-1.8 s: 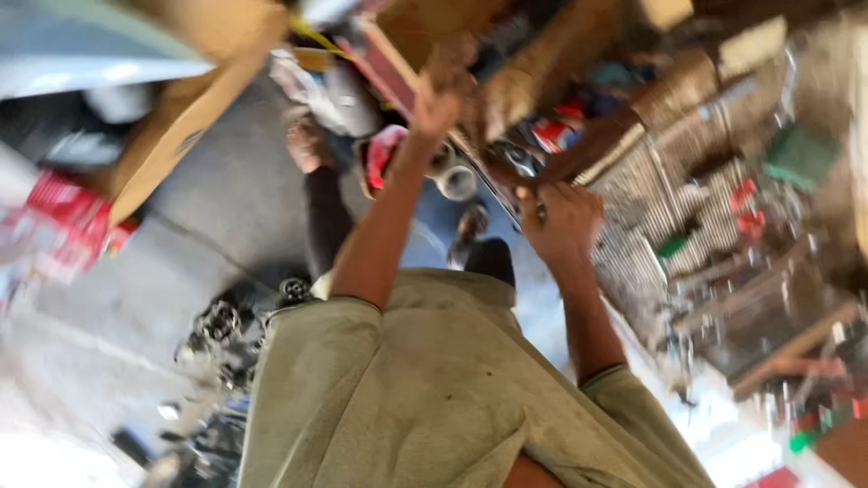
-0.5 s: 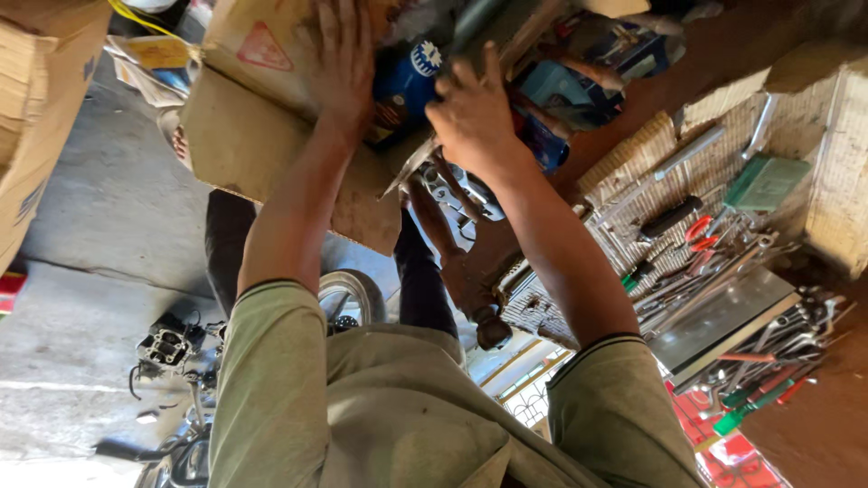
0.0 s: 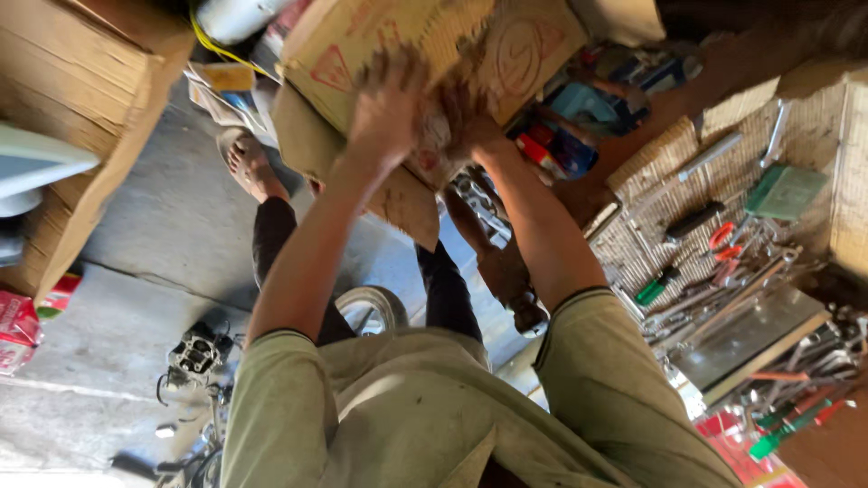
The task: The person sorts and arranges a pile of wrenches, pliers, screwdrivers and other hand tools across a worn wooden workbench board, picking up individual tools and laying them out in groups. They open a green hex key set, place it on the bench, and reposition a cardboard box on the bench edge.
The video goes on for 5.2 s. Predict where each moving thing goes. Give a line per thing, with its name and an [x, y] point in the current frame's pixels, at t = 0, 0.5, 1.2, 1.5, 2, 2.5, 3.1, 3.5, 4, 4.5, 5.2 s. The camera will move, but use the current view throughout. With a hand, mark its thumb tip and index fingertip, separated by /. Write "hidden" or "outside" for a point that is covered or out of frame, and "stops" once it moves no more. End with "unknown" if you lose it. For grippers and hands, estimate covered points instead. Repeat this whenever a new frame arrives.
cardboard box with red print: [420, 88] [432, 83] [437, 72] [436, 72] [449, 62] [449, 62] [449, 62] [446, 64] [427, 101] [423, 94] [482, 80]
left hand: [427, 102]/[425, 52] [358, 175]/[332, 159] [421, 173]/[419, 114] [396, 206]/[390, 158] [268, 299]/[242, 279] [482, 296]/[462, 270] [521, 278]/[510, 272] [495, 134]/[493, 97] [412, 218]/[385, 192] [388, 228]/[337, 209] [468, 136]/[433, 83]
right hand: [439, 153]/[437, 78] [539, 26]/[540, 0] [484, 78]/outside [477, 122]/[476, 88] [495, 262]/[507, 249] [532, 304]/[545, 271] [606, 278]/[610, 273] [487, 101]/[478, 95] [429, 123]/[421, 69] [438, 114]/[433, 61] [545, 166]/[535, 147]

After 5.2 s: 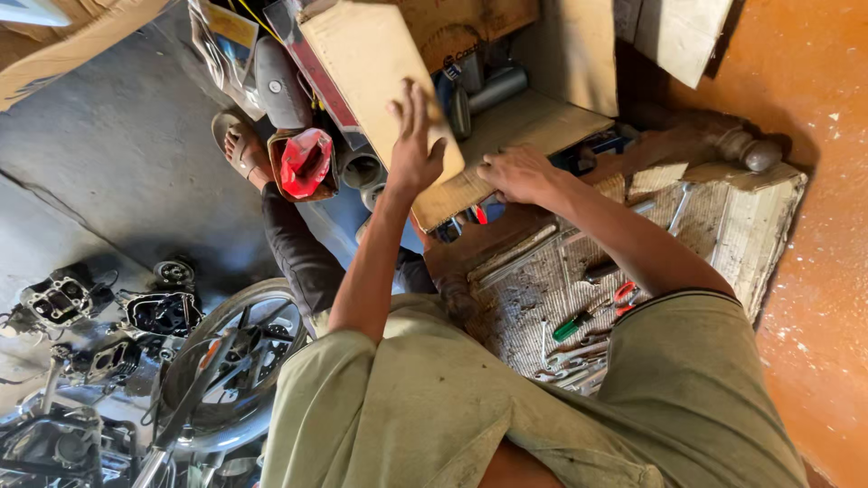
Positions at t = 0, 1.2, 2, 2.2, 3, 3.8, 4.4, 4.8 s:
cardboard box with red print: [468, 95] [438, 52] [484, 94] stops
open-end wrench with blue stripe: [588, 342] [588, 342] [588, 342] [588, 342] [603, 355] [594, 404] stops
small red screwdriver: hidden hidden hidden hidden [626, 320] [626, 320] [626, 318] [631, 356]
left hand: [444, 134]/[429, 76] [414, 155]/[402, 107] [462, 264]/[459, 234] [454, 249]/[455, 226] [529, 360]/[549, 347] [557, 340]/[574, 321] [557, 367]/[572, 351] [556, 327]/[564, 308]
right hand: [498, 191]/[494, 172] [448, 111]/[474, 38] [507, 324]/[531, 305] [507, 341]/[527, 330] [556, 323]/[595, 332] [579, 349]/[606, 355] [604, 311]/[623, 307] [623, 293]/[634, 290]

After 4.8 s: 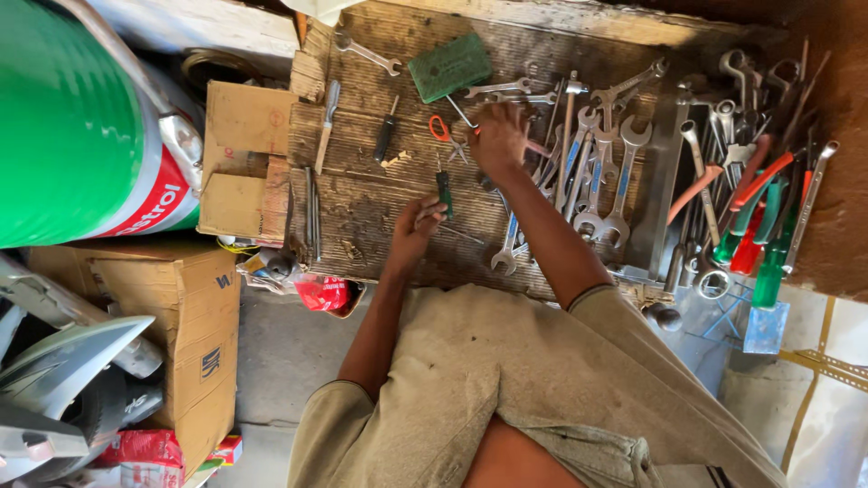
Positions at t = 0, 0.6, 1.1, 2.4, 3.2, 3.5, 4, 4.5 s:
slim steel spanner: hidden [557, 216] [649, 277] hidden hidden hidden hidden hidden
long steel spanner: [566, 142] [566, 142] [566, 142] [566, 142] [571, 169] [605, 240] [666, 274] [679, 252]
left hand: [442, 208]/[441, 190] [469, 232]/[474, 217] [483, 260]/[492, 247] [467, 246]/[467, 234] [444, 231]/[444, 214] [445, 228]/[446, 217] [473, 236]/[478, 225] [451, 230]/[450, 212]
right hand: [471, 127]/[475, 114] [567, 241]/[562, 240] [642, 309]/[630, 304] [542, 232]/[541, 225] [530, 212]/[539, 191] [613, 283]/[610, 274] [622, 320]/[621, 317] [665, 307]/[681, 288]

